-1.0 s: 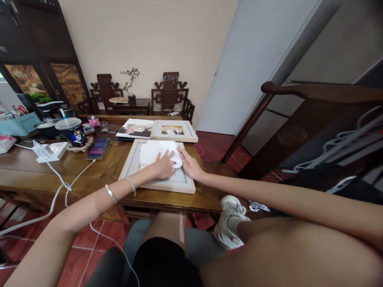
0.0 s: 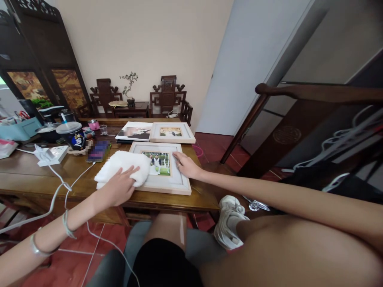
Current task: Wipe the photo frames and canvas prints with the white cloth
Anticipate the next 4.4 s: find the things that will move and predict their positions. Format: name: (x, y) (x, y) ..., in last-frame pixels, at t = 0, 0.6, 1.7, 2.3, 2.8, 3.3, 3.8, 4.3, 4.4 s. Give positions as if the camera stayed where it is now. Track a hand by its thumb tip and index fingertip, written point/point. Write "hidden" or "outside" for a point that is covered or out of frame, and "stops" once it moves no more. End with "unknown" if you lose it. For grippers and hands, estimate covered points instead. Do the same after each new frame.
white cloth: (123, 168) (162, 144) (141, 123) (132, 158) (131, 143) (123, 163) (133, 152) (132, 155) (130, 162)
left hand: (133, 184)/(135, 187) (167, 151)/(172, 153) (131, 137)/(140, 127) (132, 179)/(142, 176) (136, 156)/(140, 153) (133, 181)/(136, 180) (141, 166)/(144, 163) (143, 168)/(144, 168) (142, 176)/(144, 176)
right hand: (178, 163)/(170, 154) (179, 165)/(169, 157) (180, 164)/(174, 160) (179, 165)/(173, 158) (180, 164)/(173, 160) (178, 162)/(172, 157) (183, 159)/(176, 154) stops

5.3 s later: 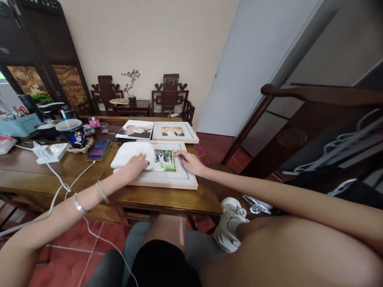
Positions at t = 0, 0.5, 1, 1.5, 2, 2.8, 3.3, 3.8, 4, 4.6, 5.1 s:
white cloth: (133, 155) (135, 128) (133, 159) (141, 143) (138, 167) (148, 151) (162, 156) (164, 164) (162, 165) (167, 143) (143, 140)
left hand: (139, 167)/(144, 171) (131, 142)/(142, 137) (140, 174)/(142, 174) (149, 156)/(153, 151) (148, 182)/(150, 184) (157, 163)/(159, 164) (173, 172)/(176, 168) (173, 184)/(178, 184) (171, 184)/(176, 185) (171, 152)/(178, 152) (149, 149)/(152, 153)
right hand: (185, 163)/(174, 158) (185, 164)/(174, 158) (184, 162)/(174, 157) (184, 162)/(172, 157) (185, 162)/(172, 156) (184, 162)/(172, 156) (184, 156)/(175, 148) (184, 159)/(175, 149) (184, 161)/(174, 151) (183, 167)/(170, 160) (184, 165)/(171, 157)

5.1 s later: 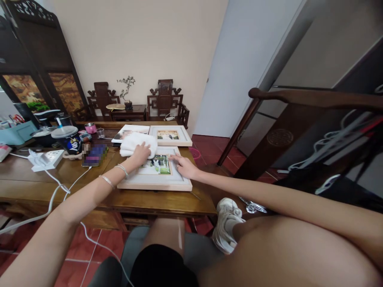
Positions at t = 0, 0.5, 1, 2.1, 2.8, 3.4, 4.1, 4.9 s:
white cloth: (138, 144) (134, 146) (131, 148) (149, 172) (134, 148) (138, 167) (149, 172) (160, 160)
right hand: (179, 167)/(167, 160) (179, 168)/(167, 162) (180, 169)/(166, 163) (179, 170)/(166, 163) (179, 169)/(166, 162) (179, 169)/(167, 161) (178, 169)/(169, 162) (179, 154)/(175, 152)

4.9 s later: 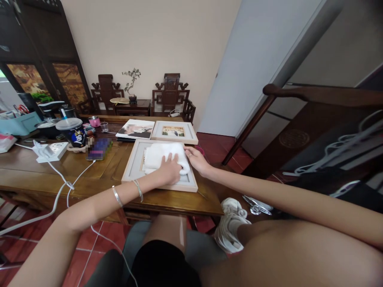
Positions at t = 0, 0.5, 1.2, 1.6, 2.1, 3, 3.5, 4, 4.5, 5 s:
white cloth: (165, 156) (162, 163) (162, 143) (135, 143) (136, 150) (136, 168) (140, 143) (148, 174) (149, 147) (148, 177)
left hand: (175, 175)/(178, 171) (173, 181)/(175, 176) (167, 154)/(171, 155) (141, 152)/(147, 153) unknown
right hand: (185, 151)/(180, 148) (181, 158)/(175, 153) (183, 166)/(170, 157) stops

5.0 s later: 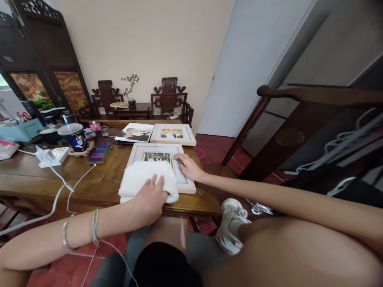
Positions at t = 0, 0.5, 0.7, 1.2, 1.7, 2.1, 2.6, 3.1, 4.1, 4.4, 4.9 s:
white cloth: (148, 179) (146, 146) (149, 161) (160, 159) (162, 174) (130, 166) (159, 144) (134, 145) (127, 151) (134, 146) (137, 174)
left hand: (157, 200)/(161, 193) (154, 157)/(158, 155) (158, 172)/(161, 172) (171, 173)/(176, 169) (171, 191)/(177, 189) (140, 183)/(146, 183) (159, 154)/(168, 151) (141, 152)/(145, 155) (136, 161)/(140, 160) (139, 156)/(144, 155) (147, 192)/(152, 187)

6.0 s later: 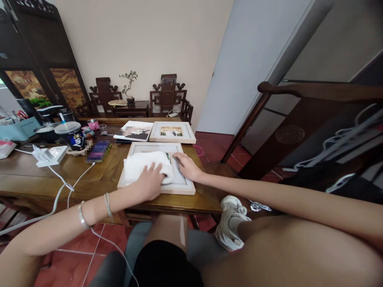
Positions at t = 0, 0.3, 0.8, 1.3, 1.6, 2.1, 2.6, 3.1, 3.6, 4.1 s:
white cloth: (147, 166) (142, 143) (149, 179) (148, 145) (148, 165) (156, 155) (162, 167) (147, 159) (158, 145) (126, 147)
left hand: (156, 183)/(161, 178) (149, 156)/(153, 152) (164, 196)/(164, 195) (154, 157)/(160, 157) (158, 179)/(160, 180) (166, 171)/(171, 167) (169, 185)/(175, 185) (157, 172)/(162, 170) (162, 155)/(170, 156) (131, 154)/(136, 157)
right hand: (182, 166)/(170, 157) (181, 166)/(169, 157) (181, 166)/(169, 157) (181, 165)/(170, 157) (181, 165)/(169, 158) (180, 163)/(171, 153) (179, 155)/(173, 152) (176, 164)/(170, 155) (179, 164)/(168, 158) (180, 163)/(169, 155)

